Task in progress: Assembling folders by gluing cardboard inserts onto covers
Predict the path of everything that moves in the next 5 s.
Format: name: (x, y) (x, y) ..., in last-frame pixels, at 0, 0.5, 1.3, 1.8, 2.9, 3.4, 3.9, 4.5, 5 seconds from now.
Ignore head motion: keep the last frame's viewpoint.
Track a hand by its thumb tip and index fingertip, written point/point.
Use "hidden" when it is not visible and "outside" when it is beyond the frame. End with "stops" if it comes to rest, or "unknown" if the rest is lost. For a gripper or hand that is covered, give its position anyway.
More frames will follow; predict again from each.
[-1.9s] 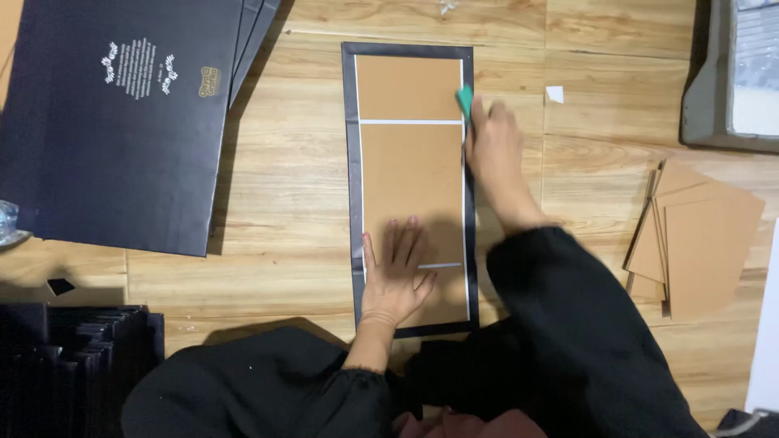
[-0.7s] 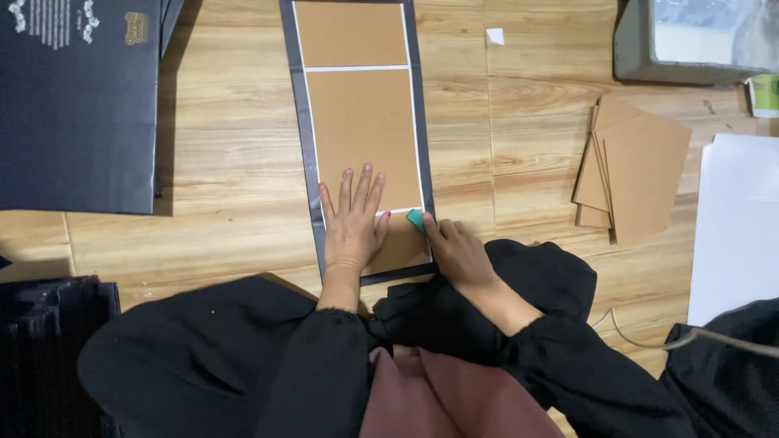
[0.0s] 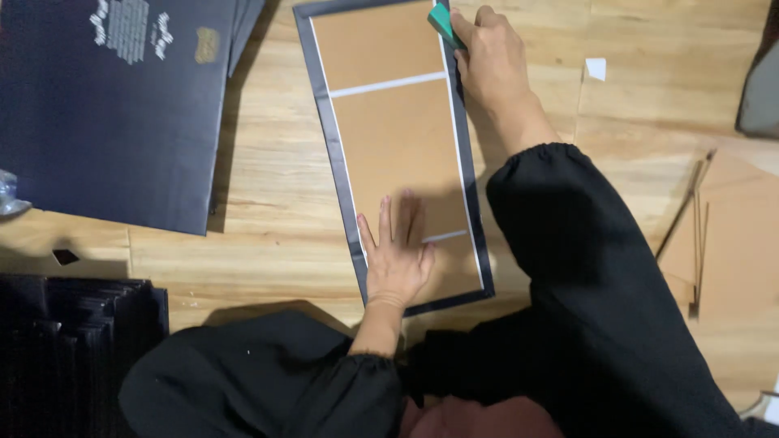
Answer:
navy folder cover with three cardboard inserts: (396, 158) (403, 158) (441, 146) (386, 218) (386, 210) (388, 212) (390, 195) (470, 200) (488, 273)
teal flat creasing tool: (444, 26) (473, 270) (534, 251) (576, 232) (539, 189) (538, 205) (608, 241) (595, 260) (602, 274)
left hand: (432, 244)/(422, 201) (432, 244)/(428, 203) (389, 153)/(385, 129) (462, 243)/(454, 202) (459, 251)/(460, 210) (461, 251)/(460, 210) (273, 231)/(211, 231) (324, 266)/(325, 243) (314, 334)/(331, 331)
right hand: (465, 49)/(456, 11) (498, 298)/(484, 278) (540, 261)/(546, 247) (568, 251)/(592, 224) (545, 215)/(545, 191) (544, 236)/(544, 210) (594, 253)/(627, 245) (604, 266)/(655, 257) (685, 267)/(703, 271)

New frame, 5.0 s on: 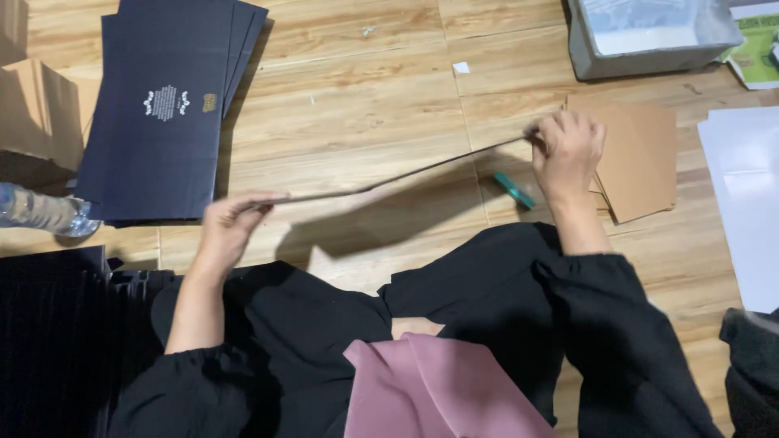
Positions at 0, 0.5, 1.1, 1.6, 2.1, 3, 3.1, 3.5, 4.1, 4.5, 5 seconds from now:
navy folder cover with three cardboard inserts: (402, 178) (377, 154) (383, 151) (381, 168) (382, 173) (265, 50) (213, 45) (187, 101) (183, 89) (201, 89) (201, 89)
left hand: (277, 209)/(285, 199) (269, 232)/(259, 209) (300, 173)/(281, 155) (328, 208)/(316, 202) (337, 217)/(320, 210) (197, 66)/(186, 32) (119, 54)/(99, 25) (211, 180)/(155, 144) (200, 191)/(168, 177) (236, 223)/(178, 205) (263, 259)/(215, 265)
right hand: (534, 142)/(535, 132) (496, 197)/(494, 183) (415, 198)/(408, 199) (418, 201)/(430, 187) (418, 221)/(432, 204) (419, 208)/(431, 197) (416, 208)/(428, 195) (407, 209)/(418, 193) (406, 215)/(412, 195) (399, 227)/(401, 222) (405, 236)/(407, 239)

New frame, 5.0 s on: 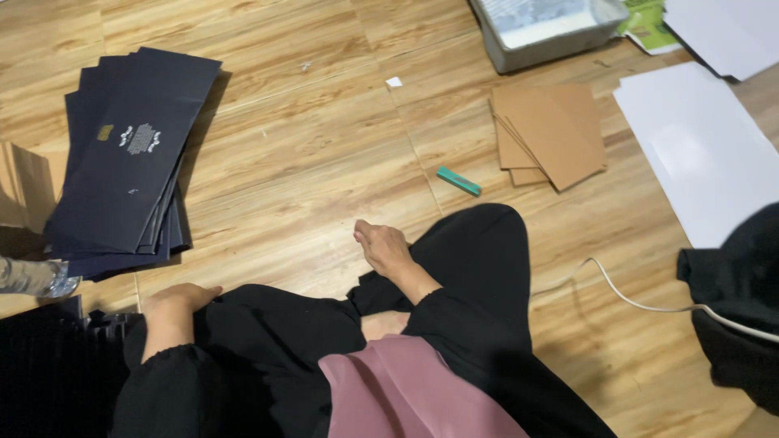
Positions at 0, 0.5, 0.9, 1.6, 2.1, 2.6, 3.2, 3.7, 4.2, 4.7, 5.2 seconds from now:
narrow brown cardboard insert: (557, 148) (557, 148) (557, 148) (557, 148) (557, 148) (557, 148) (557, 148) (568, 136) (512, 84) (541, 133) (547, 138)
left hand: (225, 278)/(183, 294) (211, 282)/(179, 283) (217, 272)/(184, 284) (225, 276)/(201, 290) (238, 267)/(226, 288) (239, 260)/(239, 271) (243, 257)/(244, 266) (237, 253)/(235, 259) (269, 257)/(277, 247) (364, 228)/(371, 224) (239, 201)/(208, 197)
right hand: (357, 234)/(361, 237) (374, 241)/(373, 245) (388, 256)/(378, 255) (375, 231)/(380, 231) (390, 161)/(384, 162) (383, 157)/(379, 162) (559, 153)/(611, 160) (573, 171)/(587, 162) (541, 122)/(565, 118) (539, 143)/(573, 114) (551, 141)/(590, 112)

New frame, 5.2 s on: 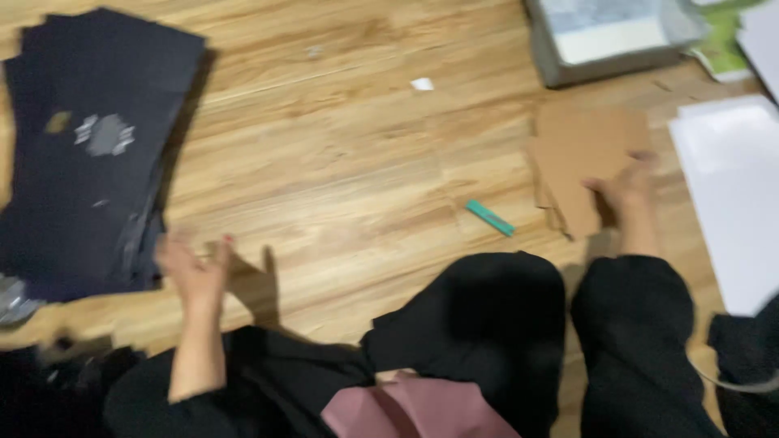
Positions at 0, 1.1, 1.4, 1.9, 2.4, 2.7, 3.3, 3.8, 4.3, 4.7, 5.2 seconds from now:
navy folder cover with three cardboard inserts: (102, 140) (117, 143) (123, 140) (294, 177) (325, 215) (354, 233) (324, 219) (300, 203) (297, 199) (299, 203) (303, 205)
teal flat creasing tool: (491, 218) (482, 215) (482, 217) (479, 214) (479, 189) (475, 197) (450, 186) (402, 248) (400, 257) (360, 135) (330, 151)
left hand: (226, 238)/(187, 232) (79, 219)/outside (36, 206)/outside (290, 281)/(293, 276) (292, 326)/(282, 327) (272, 303)/(274, 304) (329, 275)/(303, 214) (342, 156)/(328, 123) (356, 162)/(324, 132) (333, 163)/(315, 132) (326, 165)/(309, 133)
right hand: (583, 182)/(632, 157) (474, 199)/(484, 179) (475, 198)/(484, 177) (469, 218)/(480, 193) (472, 194)/(482, 172) (470, 199)/(482, 185) (443, 191)/(457, 174) (400, 256)/(392, 233) (392, 262)/(382, 245) (356, 146)/(361, 130) (334, 163)/(334, 152)

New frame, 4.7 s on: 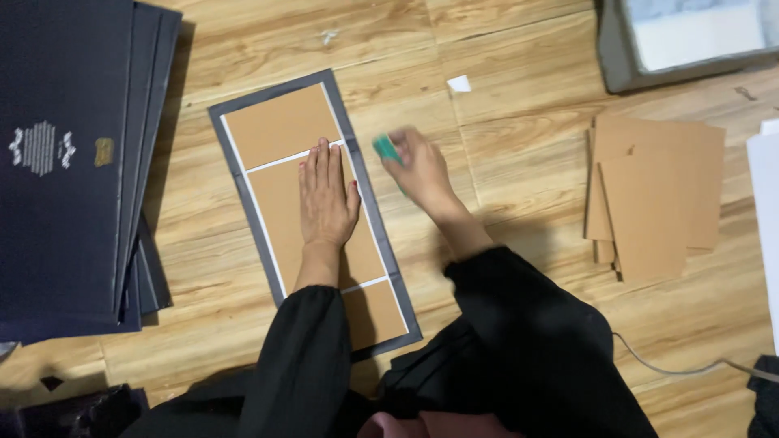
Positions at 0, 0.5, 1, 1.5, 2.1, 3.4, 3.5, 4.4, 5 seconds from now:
navy folder cover with three cardboard inserts: (314, 219) (314, 221) (312, 220) (317, 220) (324, 228) (323, 257) (324, 267) (318, 239) (313, 255)
teal flat creasing tool: (389, 151) (355, 171) (336, 74) (360, 174) (411, 296) (538, 226) (523, 225) (389, 109) (476, 229)
left hand: (356, 183)/(335, 146) (348, 185)/(329, 148) (345, 186)/(324, 146) (340, 187)/(324, 147) (337, 228)/(296, 187) (256, 245)/(237, 203) (323, 251)/(313, 225) (403, 262)/(394, 225) (400, 269)/(395, 233)
right hand: (383, 162)/(389, 141) (357, 182)/(358, 170) (329, 84)/(341, 76) (354, 180)/(362, 169) (406, 311)/(416, 291) (534, 227)/(541, 220) (518, 231)/(525, 221) (394, 123)/(391, 104) (474, 241)/(478, 225)

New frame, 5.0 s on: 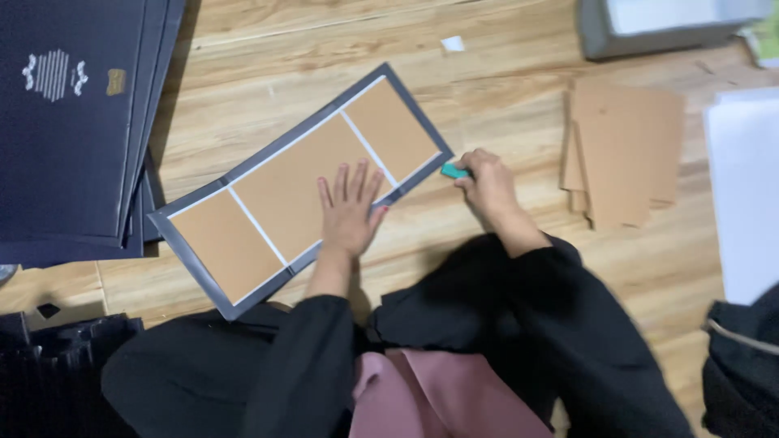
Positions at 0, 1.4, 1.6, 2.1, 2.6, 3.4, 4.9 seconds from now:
navy folder cover with three cardboard inserts: (304, 189) (355, 125) (303, 140) (310, 150) (305, 137) (303, 125) (321, 151)
teal flat creasing tool: (456, 173) (507, 211) (507, 211) (507, 211) (457, 174) (314, 8) (461, 205)
right hand: (454, 182)/(458, 166) (432, 253)/(445, 231) (401, 240)/(407, 226) (442, 214)/(445, 187) (459, 186)/(467, 169) (329, 22)/(328, 7) (415, 247)/(411, 239)

